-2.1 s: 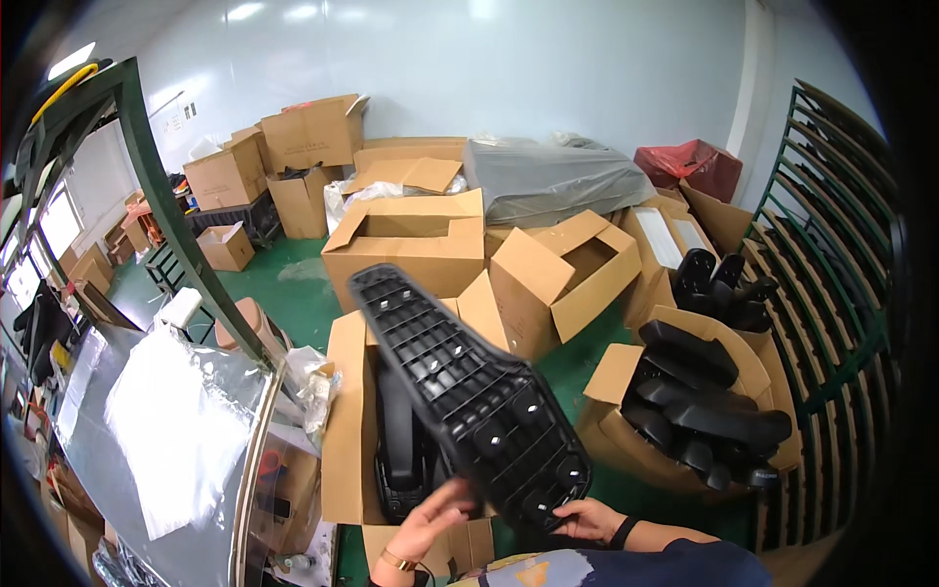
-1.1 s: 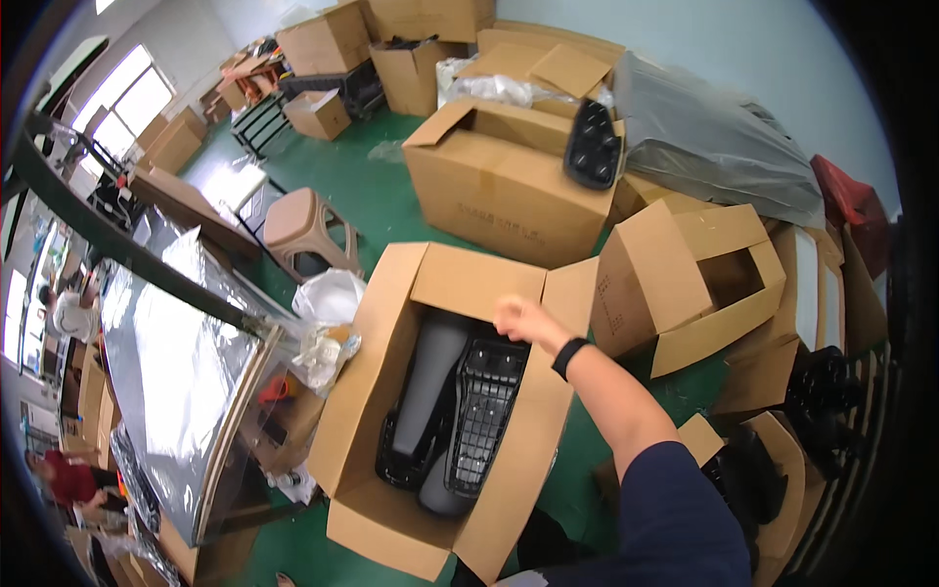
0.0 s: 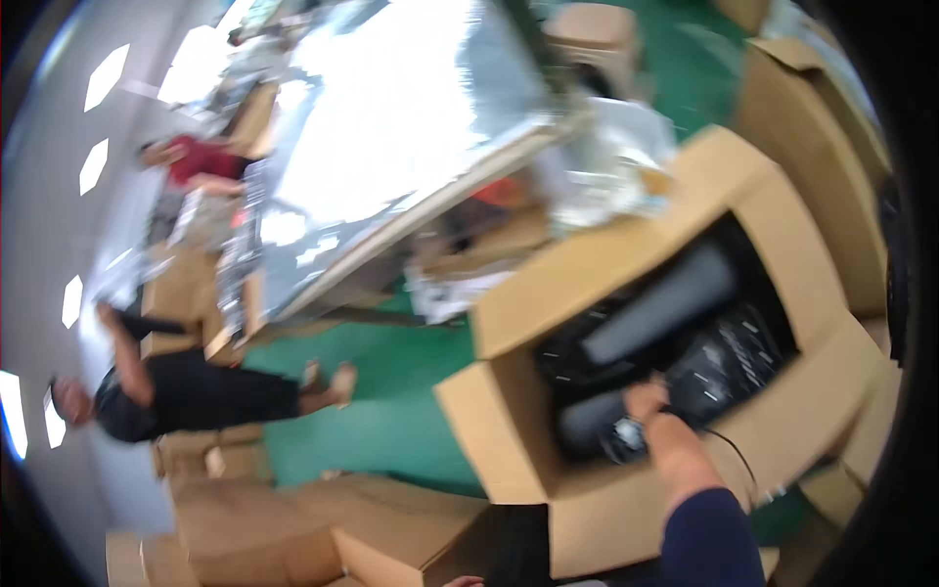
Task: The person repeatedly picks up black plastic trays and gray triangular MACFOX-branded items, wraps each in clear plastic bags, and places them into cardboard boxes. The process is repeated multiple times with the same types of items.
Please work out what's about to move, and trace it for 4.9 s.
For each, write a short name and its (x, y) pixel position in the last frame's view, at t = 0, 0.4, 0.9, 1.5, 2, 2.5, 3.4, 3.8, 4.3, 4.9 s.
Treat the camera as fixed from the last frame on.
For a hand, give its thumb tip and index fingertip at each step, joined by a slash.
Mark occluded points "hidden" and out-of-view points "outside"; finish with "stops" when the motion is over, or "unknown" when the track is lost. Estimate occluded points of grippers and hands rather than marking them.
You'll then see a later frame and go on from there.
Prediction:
dark gray MACFOX seat: (701, 379) (691, 378) (646, 417) (176, 530) (204, 315) (228, 212) (232, 163) stops
left hand: (480, 584)/(483, 578) (488, 563)/(491, 557) (459, 481)/(467, 478) (374, 424)/(415, 419) (288, 440)/(311, 426) (249, 296)/(264, 282) (281, 286)/(289, 283) (276, 305)/(285, 305) (290, 257)/(297, 250) (255, 186)/(251, 162)
right hand: (627, 389)/(626, 384) (645, 378)/(648, 374) (720, 334)/(730, 301) unknown

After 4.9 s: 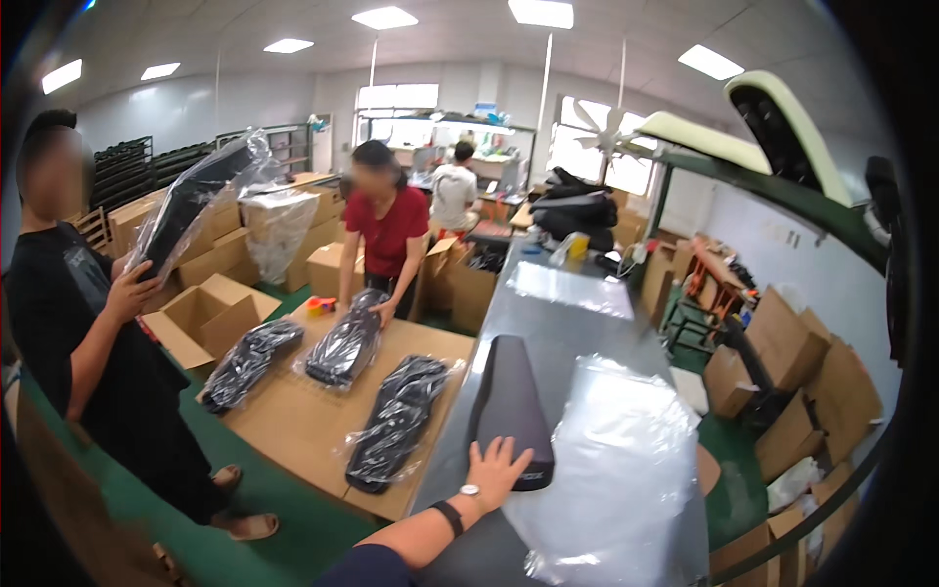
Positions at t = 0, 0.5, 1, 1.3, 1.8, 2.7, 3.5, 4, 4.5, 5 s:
dark gray MACFOX seat: (511, 411) (423, 395) (507, 529) outside outside outside (541, 516) stops
clear plastic bag: (616, 470) (616, 470) (616, 470) (616, 470) (615, 485) (603, 468) (379, 419) (444, 466) (450, 488) (467, 458)
left hand: (508, 469)/(530, 449) (381, 448)/(392, 433) (322, 508)/(345, 499) (478, 536)/(489, 543) (582, 525)/(577, 516) (539, 468)/(543, 471) (281, 432)/(280, 438) (478, 532)/(480, 531) (405, 488)/(411, 497) (411, 504)/(407, 499)
right hand: outside outside (619, 520)/(637, 461) outside/(589, 586) unknown

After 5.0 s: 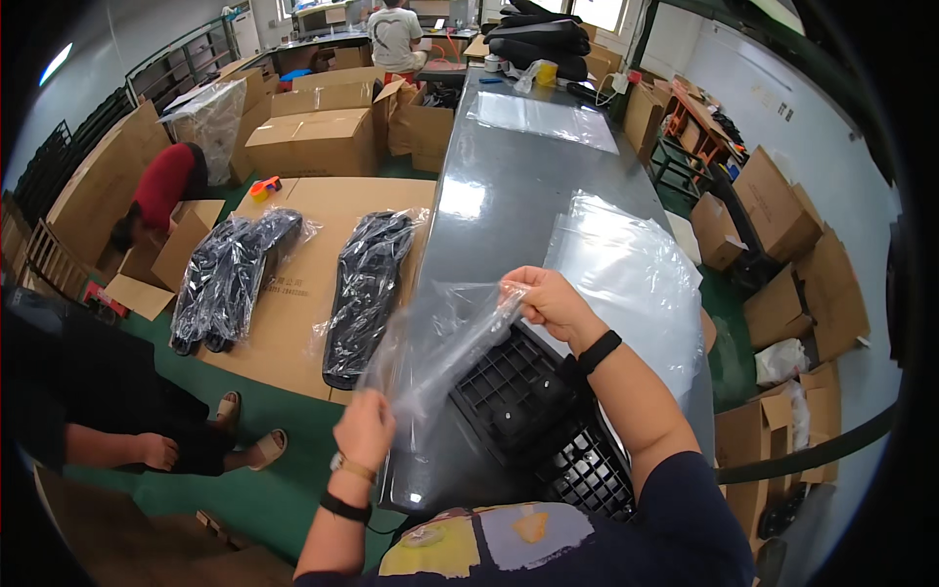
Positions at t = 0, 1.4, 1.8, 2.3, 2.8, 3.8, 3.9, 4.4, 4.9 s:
dark gray MACFOX seat: (540, 426) (540, 426) (515, 405) (536, 415) (517, 431) (505, 417) (507, 421) (451, 424) (174, 430)
clear plastic bag: (437, 352) (421, 338) (449, 351) (450, 373) (442, 380) (510, 417) (541, 438) (452, 432) (196, 415)
left hand: (388, 411)/(382, 407) (466, 405)/(457, 412) (491, 398)/(491, 392) (494, 378)/(489, 382) (532, 343)/(527, 337) (573, 462)/(574, 445) (550, 478)/(554, 459) (568, 486)/(578, 455) (252, 450)/(235, 403)
right hand: (506, 281)/(508, 288) (526, 307)/(538, 320) (593, 361)/(587, 357) (638, 465)/(633, 465) (622, 505)/(620, 501) (579, 496)/(589, 461) (579, 498)/(590, 465) (528, 480)/(530, 454) (400, 470)/(392, 433)

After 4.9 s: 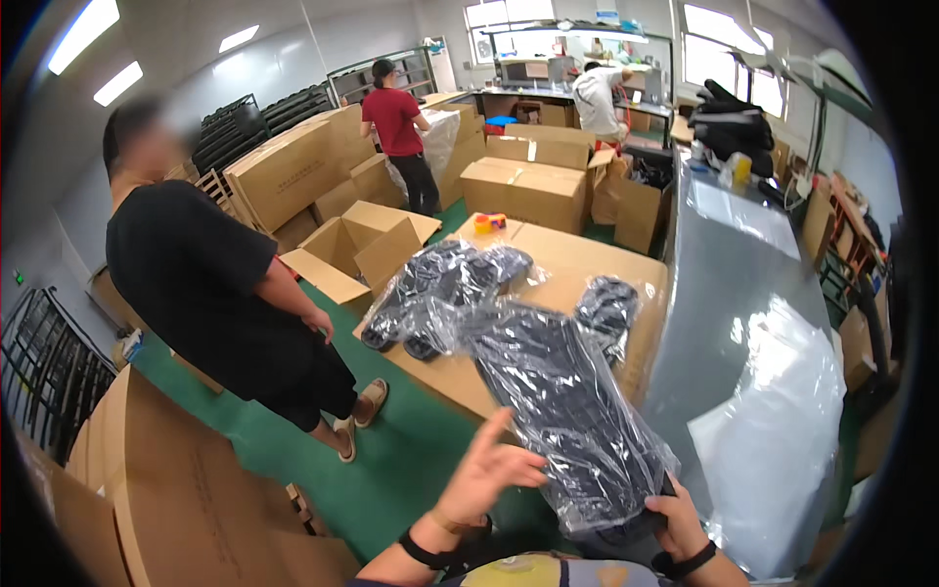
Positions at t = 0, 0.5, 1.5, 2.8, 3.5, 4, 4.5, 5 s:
dark gray MACFOX seat: (572, 418) (511, 441) (486, 321) (412, 291) stops
clear plastic bag: (558, 411) (517, 440) (487, 326) (409, 290) stops
black seat in clear plastic wrap: (605, 316) (605, 316) (605, 316) (590, 349) (578, 344) (480, 270) (459, 295) (475, 283)
left hand: (518, 460)/(508, 412) (435, 437)/(409, 387) (438, 376)/(408, 321) (408, 305)/(408, 274) (546, 364)/(566, 312) (469, 272)/(459, 245) (470, 301)/(461, 270) (473, 295)/(462, 264)
right hand: (649, 501)/(644, 470) (618, 483)/(608, 458) (471, 372)/(476, 376) (560, 423)/(586, 433) (615, 372)/(604, 380) (478, 363)/(503, 349) (442, 332)/(460, 348) (504, 440)/(507, 445)

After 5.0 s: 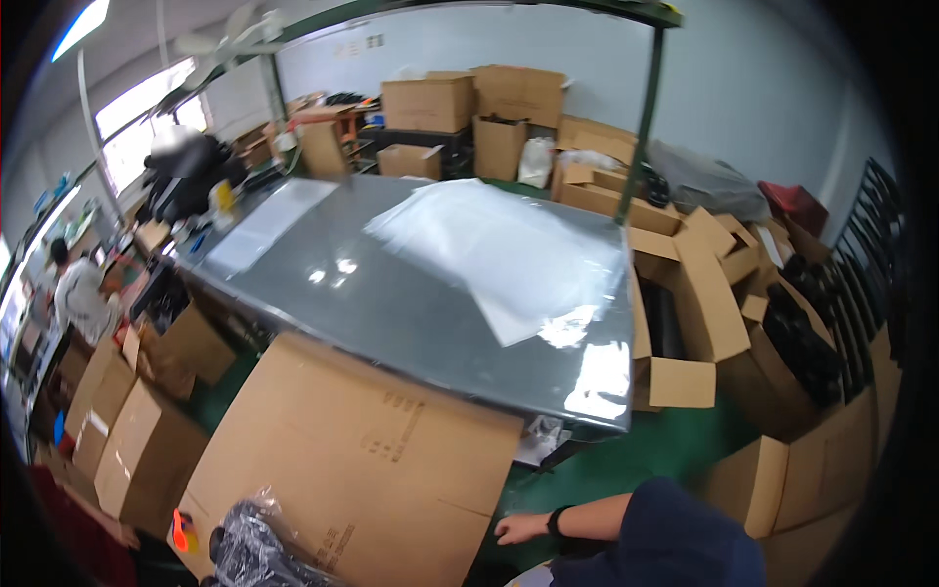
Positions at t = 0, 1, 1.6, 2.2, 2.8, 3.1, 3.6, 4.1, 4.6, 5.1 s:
dark gray MACFOX seat: hidden (638, 310) (638, 310) (637, 304) (704, 281) (728, 280) (683, 342) (632, 346) (462, 306) (461, 294)
left hand: outside (659, 360)/(652, 343) (610, 349)/(608, 338) (617, 347)/(616, 336) (639, 340)/(630, 329) (706, 323)/(684, 309) (564, 373)/(526, 365) (599, 527)/(574, 512) (504, 348)/(484, 352) (593, 385)/(585, 389)
right hand: (496, 541)/(496, 537) (666, 445)/(664, 442) (661, 338)/(660, 348) (652, 324)/(647, 340) (732, 322)/(727, 321) (777, 354)/(769, 345) (786, 348)/(766, 334) (655, 188)/(638, 186) (646, 300)/(634, 303) (635, 323)/(629, 327)

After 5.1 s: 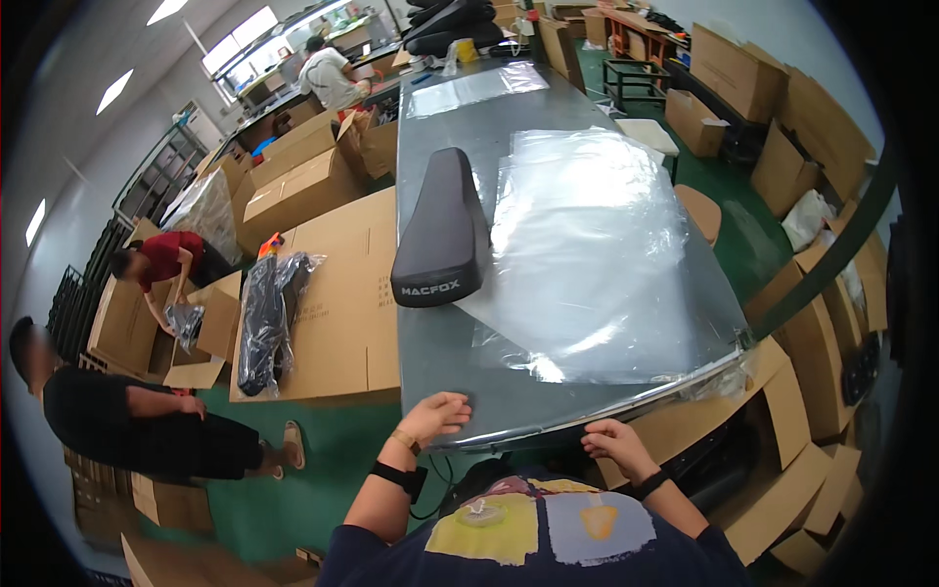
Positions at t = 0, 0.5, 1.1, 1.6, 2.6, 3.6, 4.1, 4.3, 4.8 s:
dark gray MACFOX seat: (442, 227) (437, 228) (459, 223) (461, 221) (465, 222) (450, 218) (443, 216) (443, 219) (440, 225)
left hand: (459, 402)/(465, 401) (437, 281)/(393, 293) (407, 327)/(408, 320) (394, 374)/(399, 370) (427, 284)/(442, 293) (444, 272)/(465, 294) (459, 259)/(474, 283) (461, 264)/(470, 285) (461, 287)/(466, 291)
right hand: (593, 436)/(590, 430) (541, 428)/(536, 421) (524, 335)/(522, 334) (495, 272)/(492, 275) (508, 273)/(502, 276) (518, 260)/(513, 274) (510, 253)/(504, 269) (504, 259)/(504, 267) (510, 281)/(509, 282)

